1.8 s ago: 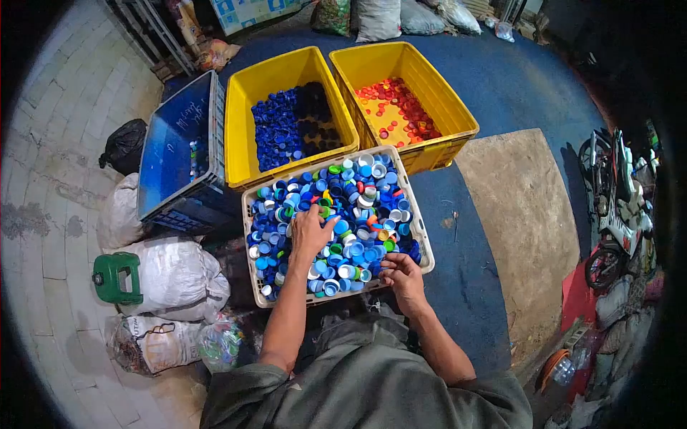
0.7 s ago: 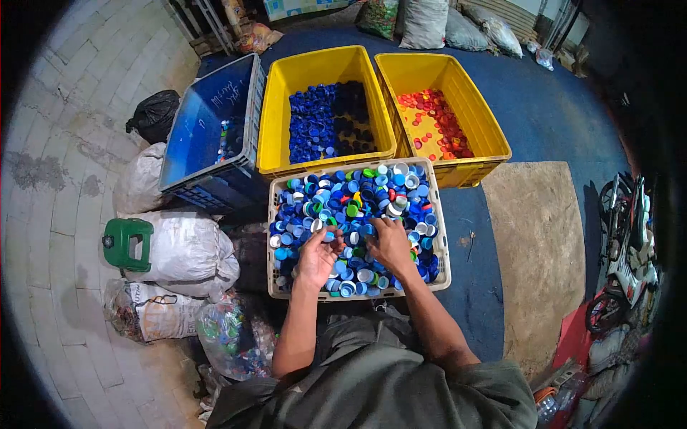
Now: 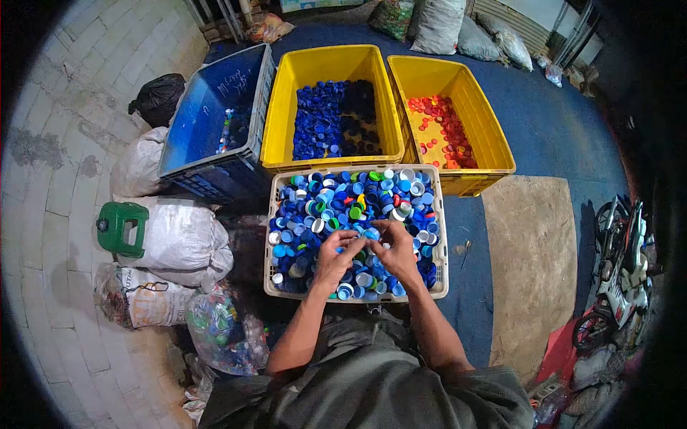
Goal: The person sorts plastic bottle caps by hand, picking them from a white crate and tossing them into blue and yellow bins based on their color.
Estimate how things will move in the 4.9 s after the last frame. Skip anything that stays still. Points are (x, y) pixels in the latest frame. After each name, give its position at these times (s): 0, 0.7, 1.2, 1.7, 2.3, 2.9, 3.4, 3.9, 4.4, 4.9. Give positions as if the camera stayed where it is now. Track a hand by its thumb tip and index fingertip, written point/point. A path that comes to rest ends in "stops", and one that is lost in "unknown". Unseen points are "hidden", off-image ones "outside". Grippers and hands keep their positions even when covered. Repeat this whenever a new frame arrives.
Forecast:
light blue bottle caps: (340, 250) (356, 252) (337, 255) (290, 262) (235, 182) hidden hidden hidden hidden hidden
grey bottle cap: hidden (380, 244) (372, 246) (322, 251) (260, 185) hidden hidden hidden hidden hidden
left hand: (364, 240)/(358, 236) (352, 240)/(364, 234) (322, 246)/(339, 236) (281, 258)/(284, 248) (238, 187)/(235, 178) (196, 193)/(208, 189) (287, 258)/(282, 253) (301, 246)/(297, 222) (307, 245)/(305, 221) (284, 254)/(286, 246)
right hand: (370, 241)/(376, 226) (375, 255)/(377, 234) (364, 255)/(371, 240) (324, 260)/(315, 242) (262, 188)/(251, 181) (260, 161)/(256, 154) (383, 261)/(383, 252) (378, 276)/(378, 269) (367, 271)/(369, 264) (350, 242)/(353, 220)

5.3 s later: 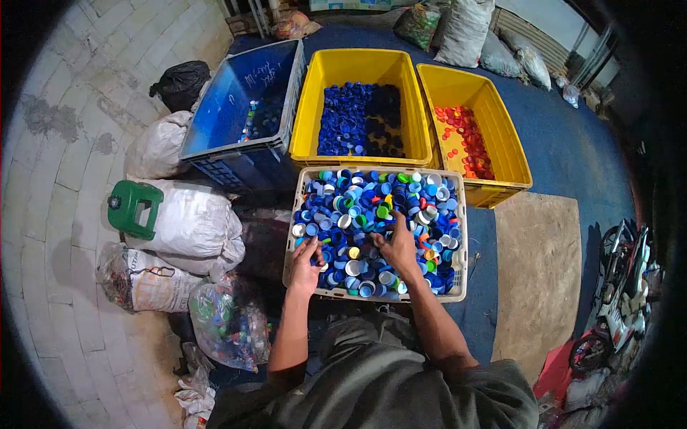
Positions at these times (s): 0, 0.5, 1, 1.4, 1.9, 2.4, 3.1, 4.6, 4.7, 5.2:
dark blue bottle caps: (315, 257) (329, 241) (325, 247) (322, 251) (319, 258) (317, 267) (349, 249) hidden hidden hidden
dark blue bottle caps: hidden (419, 245) (422, 261) (410, 263) hidden hidden (395, 239) hidden hidden hidden
left hand: (314, 239)/(318, 244) (339, 240)/(335, 232) (335, 238)/(333, 223) (325, 228)/(326, 221) (317, 248)/(320, 242) (311, 257)/(318, 250) (340, 238)/(353, 234) (375, 201)/(377, 218) (379, 209)/(384, 222) (417, 245)/(419, 230)
right hand: (374, 237)/(391, 216) (415, 237)/(412, 231) (427, 244)/(420, 247) (411, 247)/(407, 249) (349, 237)/(346, 232) (339, 237)/(339, 235) (406, 231)/(393, 222) (451, 236)/(448, 234) (453, 244)/(450, 244) (467, 243)/(462, 256)

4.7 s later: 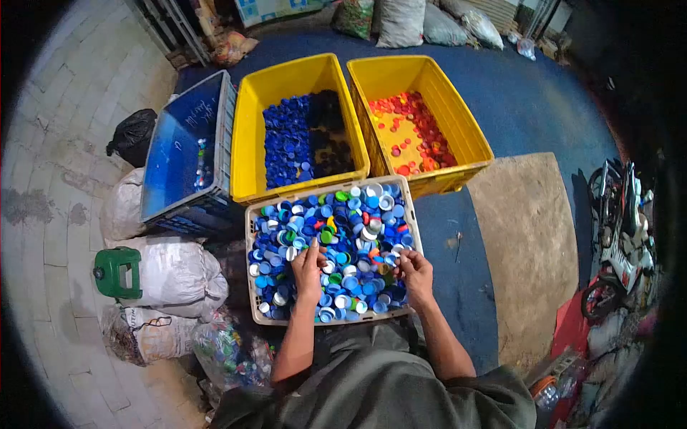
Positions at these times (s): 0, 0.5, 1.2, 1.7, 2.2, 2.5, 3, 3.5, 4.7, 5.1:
red bottle caps: hidden hidden hidden (378, 260) (383, 261) (386, 262) (409, 276) (404, 277) (356, 281) (347, 297)
left hand: (313, 242)/(324, 252) (362, 267)/(360, 253) (375, 255)/(374, 241) (327, 256)/(330, 251) (341, 246)/(339, 244) (358, 224)/(353, 210) (368, 226)/(366, 204) (367, 226)/(364, 208) (361, 287)/(354, 261) (346, 297)/(338, 286)
right hand: (402, 257)/(399, 257) (416, 253)/(414, 268) (406, 268)/(408, 275) (383, 265)/(389, 263) (377, 255)/(384, 259) (387, 261)/(389, 264) (409, 276)/(406, 271) (403, 279)/(399, 270) (358, 270)/(352, 280) (345, 279)/(340, 289)

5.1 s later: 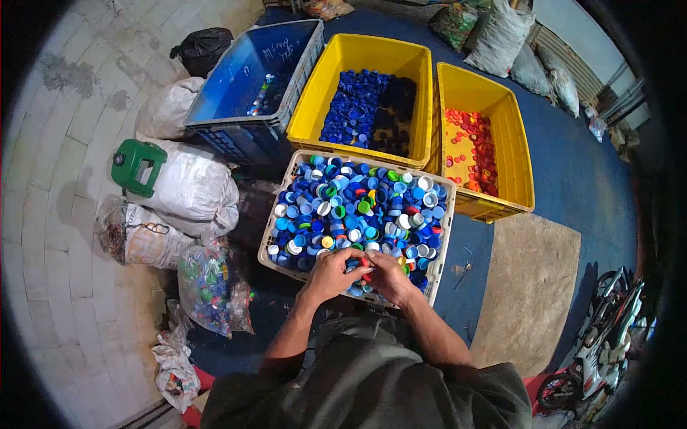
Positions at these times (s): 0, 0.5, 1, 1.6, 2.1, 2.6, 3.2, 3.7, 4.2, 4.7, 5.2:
orange and red bottle caps: hidden hidden (384, 250) (403, 232) (490, 148) hidden hidden hidden hidden hidden hidden
red bottle caps: (366, 269) (374, 270) (389, 266) (438, 244) (500, 162) hidden hidden hidden hidden hidden hidden
dark blue bottle caps: hidden hidden hidden hidden hidden hidden hidden (430, 230) (464, 261) hidden hidden
dark blue bottle caps: hidden hidden hidden hidden hidden hidden hidden hidden hidden (401, 238) (367, 241)
left hand: (367, 268)/(363, 255) (368, 253)/(371, 245) (382, 246)/(386, 236) (395, 216)/(409, 216) (482, 131)/(486, 139) (415, 185)/(412, 184) (383, 239)/(380, 231) (387, 258)/(386, 246) (424, 250)/(421, 234) (415, 242)/(405, 233) (380, 240)/(376, 234)
right hand: (372, 251)/(362, 259) (381, 251)/(369, 254) (395, 250)/(383, 249) (444, 255)/(436, 230) (503, 171)/(501, 161) (476, 207)/(475, 199) (427, 236)/(441, 226) (425, 235)/(438, 219) (465, 257)/(461, 248) (443, 257)/(449, 242) (436, 248)/(439, 234)

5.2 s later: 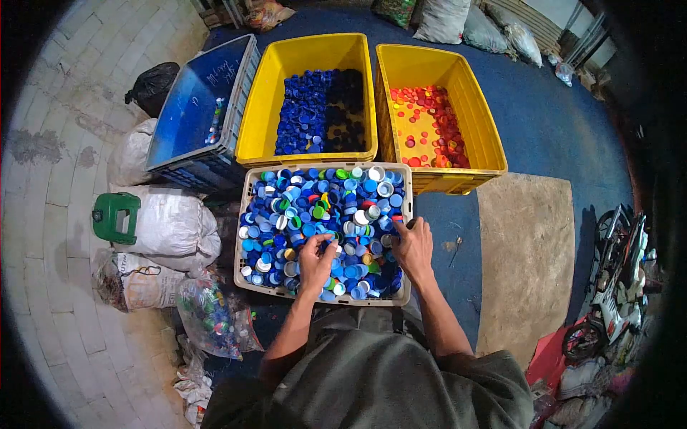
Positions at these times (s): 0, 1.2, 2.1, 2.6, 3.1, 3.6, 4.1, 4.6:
dark blue bottle caps: hidden (412, 251) (381, 247) (367, 224) (363, 194) hidden hidden hidden
dark blue bottle caps: (323, 247) hidden (327, 225) (324, 213) (323, 192) hidden hidden hidden
left hand: (336, 243)/(332, 237) (355, 213)/(339, 212) (331, 209)/(335, 202) (315, 205)/(329, 194) (312, 184)/(325, 180) (282, 139)/(295, 135) (357, 234)/(346, 212) (364, 226)/(355, 204)
right hand: (398, 238)/(398, 224) (400, 255)/(408, 244) (386, 249)/(380, 237) (370, 217)/(365, 211) (364, 188)/(361, 181) (369, 143)/(368, 133) (385, 253)/(386, 241) (388, 245)/(389, 235)

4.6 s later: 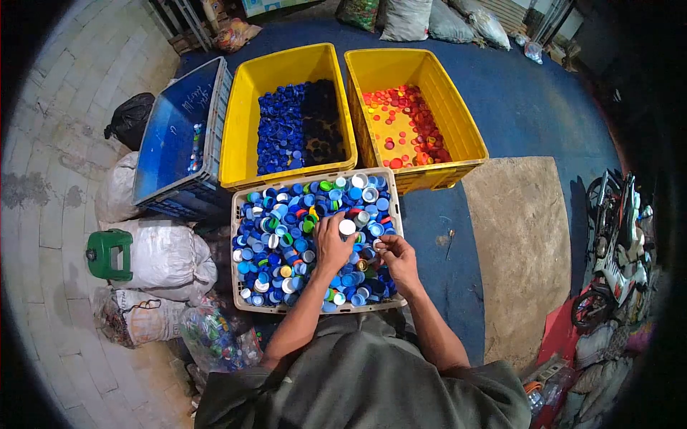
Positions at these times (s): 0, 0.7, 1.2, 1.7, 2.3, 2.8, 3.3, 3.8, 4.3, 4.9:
white and green bottle caps: (347, 227) (325, 257) hidden hidden (336, 228) (323, 246) (307, 255) (266, 265) (168, 163) hidden
grey-blue bottle cap: hidden hidden hidden hidden hidden hidden (352, 245) (301, 262) (183, 160) hidden
left hand: (354, 234)/(343, 214) (313, 241)/(321, 238) (354, 242)/(344, 234) (367, 225)/(361, 207) (331, 212)/(345, 209) (314, 232)/(326, 225) (297, 246)/(306, 239) (258, 259)/(262, 253) (155, 172)/(174, 165) (247, 242)/(259, 244)
right hand: (380, 249)/(380, 239) (354, 220)/(375, 220) (384, 218)/(384, 219) (400, 257)/(393, 250) (376, 251)/(378, 248) (368, 231)/(368, 225) (357, 234)/(359, 239) (301, 249)/(292, 249) (193, 161)/(190, 163) (291, 262)/(287, 254)

